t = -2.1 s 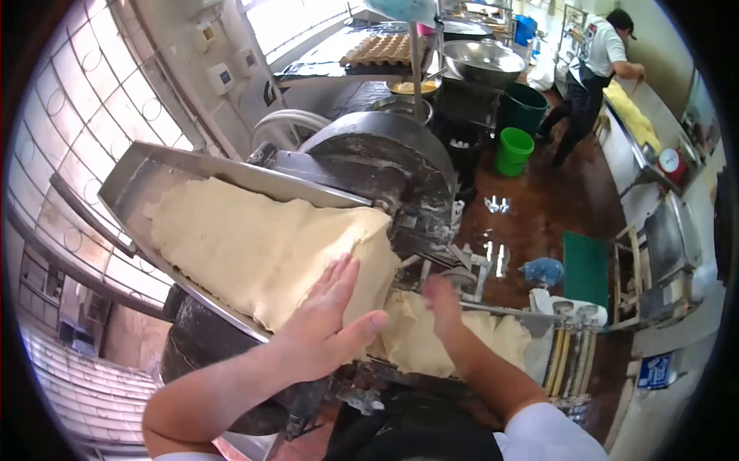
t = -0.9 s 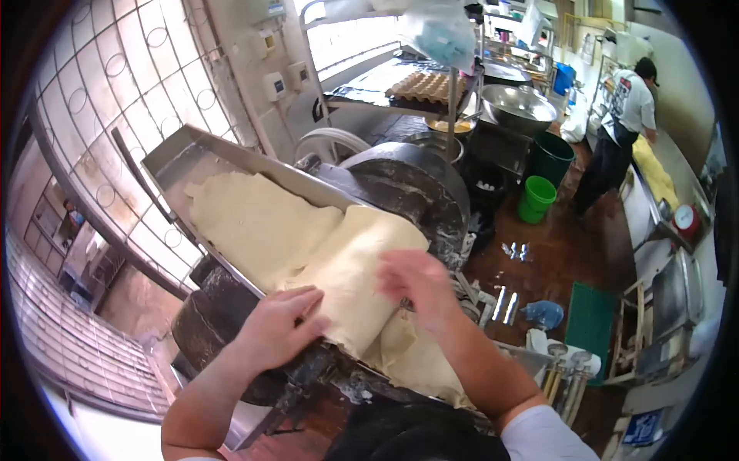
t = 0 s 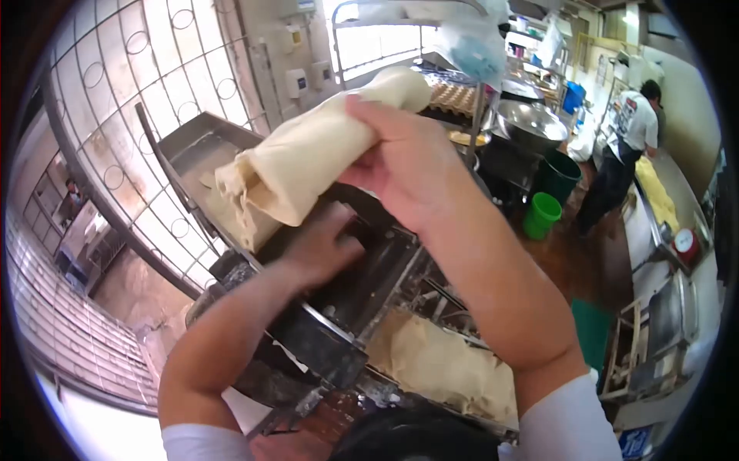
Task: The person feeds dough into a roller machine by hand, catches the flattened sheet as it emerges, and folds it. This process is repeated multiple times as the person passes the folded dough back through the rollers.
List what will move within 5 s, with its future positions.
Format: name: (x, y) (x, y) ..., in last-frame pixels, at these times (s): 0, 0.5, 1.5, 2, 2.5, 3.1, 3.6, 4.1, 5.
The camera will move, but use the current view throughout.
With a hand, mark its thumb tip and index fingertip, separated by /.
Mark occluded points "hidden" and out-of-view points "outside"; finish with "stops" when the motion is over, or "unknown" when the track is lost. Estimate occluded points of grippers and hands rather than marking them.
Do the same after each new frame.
smooth folded dough sheet: (309, 152) (287, 213) (300, 229) (305, 235) (303, 237) (296, 234) (296, 235) (292, 235) (300, 252)
left hand: (353, 247)/(355, 218) (286, 171)/(287, 152) unknown
right hand: (357, 106)/(341, 122) (338, 242)/(344, 250) unknown

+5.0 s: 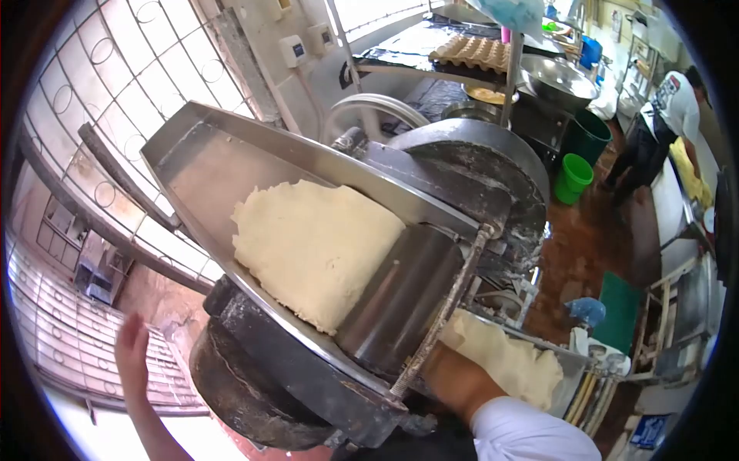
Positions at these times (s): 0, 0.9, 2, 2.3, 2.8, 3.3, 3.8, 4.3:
smooth folded dough sheet: (318, 248) (456, 337) (463, 351) (467, 355) (497, 360) (512, 366) (622, 394) (562, 401)
left hand: (144, 330)/(137, 316) (422, 379)/(421, 367) (420, 329)/(412, 319) (422, 330)/(414, 319) (519, 362)/(518, 345) (456, 393)/(450, 383) (495, 386)/(483, 367) (464, 366)/(448, 350)
right hand: (414, 287)/(393, 289) (522, 349)/(509, 340) (520, 364)/(513, 364) (530, 379)/(534, 381) (536, 365)/(527, 365) (540, 368)/(533, 363) (654, 388)/(638, 365) (586, 402)/(581, 403)

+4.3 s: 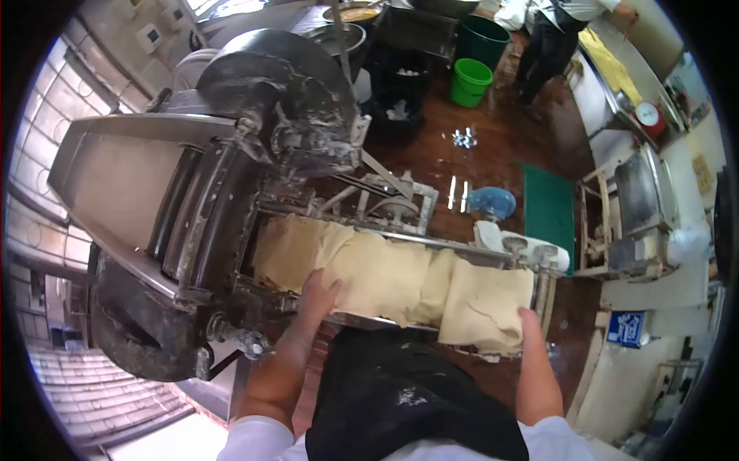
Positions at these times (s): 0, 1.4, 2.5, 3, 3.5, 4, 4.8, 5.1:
smooth folded dough sheet: (487, 307) (470, 292) stops
ragged crumpled dough: (375, 274) (366, 275) (377, 265) (357, 268) (345, 262) (334, 247) (332, 253) (340, 260)
left hand: (338, 281)/(320, 268) (330, 259)/(314, 253) (362, 263)/(361, 263) (332, 262)/(326, 258) (330, 256)/(316, 257) (321, 268)/(325, 249) (340, 276)/(332, 257) (349, 282)/(343, 266)
right hand: (517, 305)/(514, 306) (411, 273)/(416, 285) (367, 298)/(384, 274) (383, 269)/(388, 275) (356, 270)/(367, 262) (328, 263)/(331, 254) (341, 244)/(340, 251) (344, 255)/(344, 257)

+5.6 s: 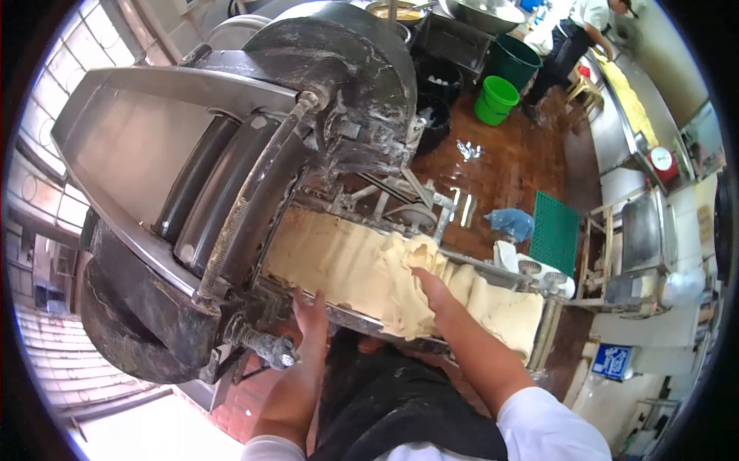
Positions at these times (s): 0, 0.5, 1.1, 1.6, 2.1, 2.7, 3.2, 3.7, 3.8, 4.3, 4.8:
ragged crumpled dough: (409, 284) (445, 290) (446, 296) (417, 273) (417, 273) (433, 278) (421, 290) (440, 297) (438, 298) (437, 297) (445, 300)
left hand: (320, 288)/(304, 284) (304, 252)/(280, 254) (305, 257)/(303, 262) (325, 281)/(322, 286) (360, 305)/(353, 310) (322, 264)/(315, 261) (377, 272)/(354, 266) (382, 282)/(363, 276) (386, 287)/(370, 278) (409, 290)/(392, 282) (432, 308)/(409, 304)
right hand: (409, 268)/(399, 272) (455, 280)/(444, 285) (471, 281)/(480, 286) (448, 252)/(453, 241) (334, 286)/(338, 249) (385, 263)/(381, 262) (460, 290)/(455, 290) (469, 303)/(493, 289) (465, 306)/(487, 295) (452, 305)/(473, 292) (456, 296)/(455, 290)

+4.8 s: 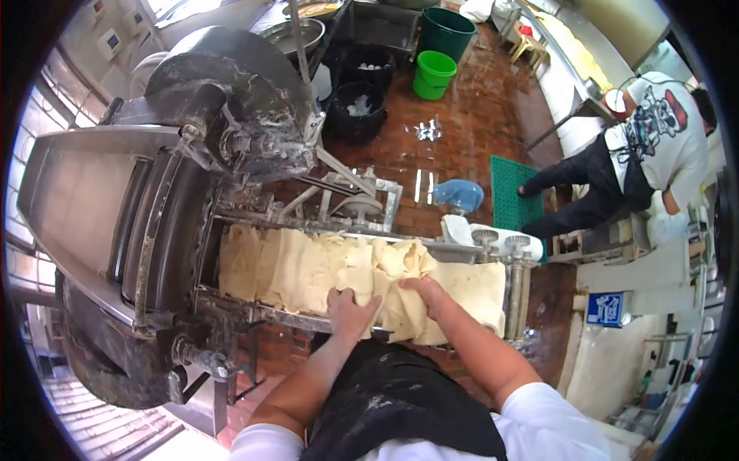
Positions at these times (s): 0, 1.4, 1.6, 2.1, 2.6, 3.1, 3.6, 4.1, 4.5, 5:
ragged crumpled dough: (390, 288) (421, 291) (414, 272) (414, 272) (414, 272) (399, 270) (403, 273) (392, 283) (407, 287) (413, 285)
left hand: (378, 299)/(355, 299) (397, 296)/(386, 292) (342, 296)/(341, 292) (292, 281)/(292, 294) (296, 285)/(304, 283) (296, 266)/(316, 267) (300, 267)/(309, 266) (343, 277)/(341, 274) (394, 300)/(367, 273) (398, 301)/(381, 272)
right hand: (400, 283)/(401, 276) (423, 280)/(422, 278) (439, 281)/(450, 278) (303, 262)/(310, 243) (301, 251)/(312, 248) (301, 308)/(309, 289) (316, 295)/(318, 281) (375, 288)/(381, 261) (423, 284)/(438, 269) (434, 288)/(422, 288)

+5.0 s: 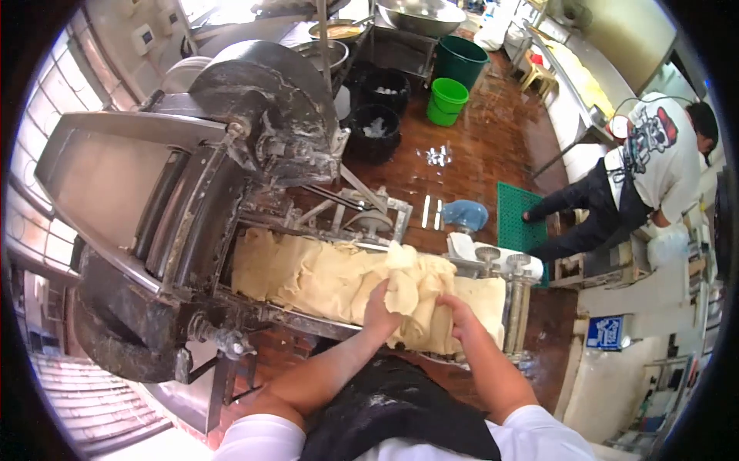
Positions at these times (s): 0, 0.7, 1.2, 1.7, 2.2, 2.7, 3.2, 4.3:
ragged crumpled dough: (418, 297) (374, 177) (65, 138) (105, 180) (106, 181) (112, 179) (121, 183) (138, 187)
left hand: (404, 305)/(390, 278) (254, 236)/(224, 136) (37, 117)/(48, 115) (87, 156)/(86, 161) (74, 161)/(74, 159) (92, 162)/(85, 162) (92, 185)/(92, 178) (121, 152)/(119, 155)
right hand: (439, 296)/(427, 296) (423, 214)/(384, 186) (65, 117)/(72, 123) (89, 172)/(89, 167) (105, 171)/(99, 169) (93, 195)/(95, 158) (128, 213)/(134, 174) (350, 269)/(355, 261)

